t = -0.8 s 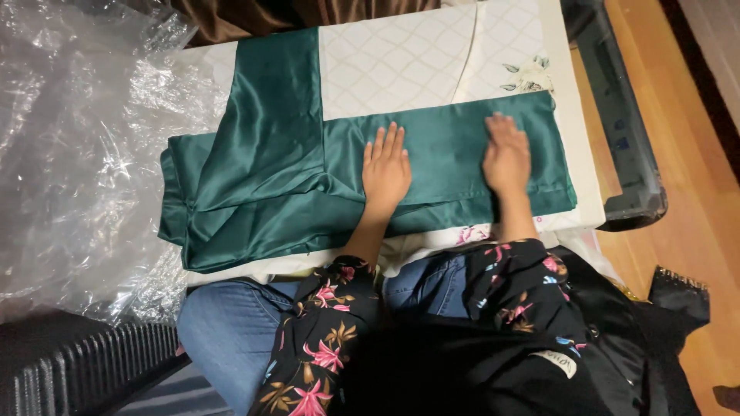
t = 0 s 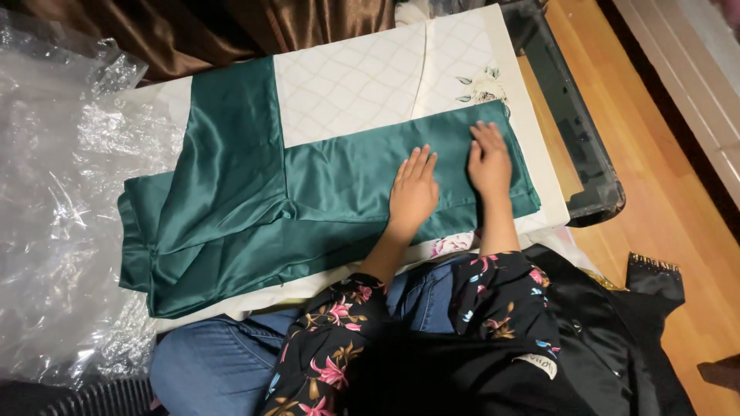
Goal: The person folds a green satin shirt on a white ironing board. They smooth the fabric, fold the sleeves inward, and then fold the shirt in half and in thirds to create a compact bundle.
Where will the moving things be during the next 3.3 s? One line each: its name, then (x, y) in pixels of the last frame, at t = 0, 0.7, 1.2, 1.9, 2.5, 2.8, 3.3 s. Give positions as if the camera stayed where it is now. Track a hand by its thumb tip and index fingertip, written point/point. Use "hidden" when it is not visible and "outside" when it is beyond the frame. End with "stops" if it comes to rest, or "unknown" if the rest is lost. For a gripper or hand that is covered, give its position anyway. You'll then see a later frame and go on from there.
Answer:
green satin shirt: (310, 199) (310, 199) (310, 199) (310, 199) (310, 199) (311, 214) (317, 217)
left hand: (431, 178)/(434, 153) (405, 176)/(403, 151) (345, 182)/(332, 159) (254, 189)/(237, 180) (209, 187)/(173, 178) (217, 194)/(208, 184) (207, 229)/(228, 264)
right hand: (474, 143)/(470, 128) (464, 144)/(463, 124) (349, 178)/(339, 156) (365, 175)/(362, 156) (304, 226)/(289, 211) (302, 227)/(292, 208) (323, 207)/(299, 175)

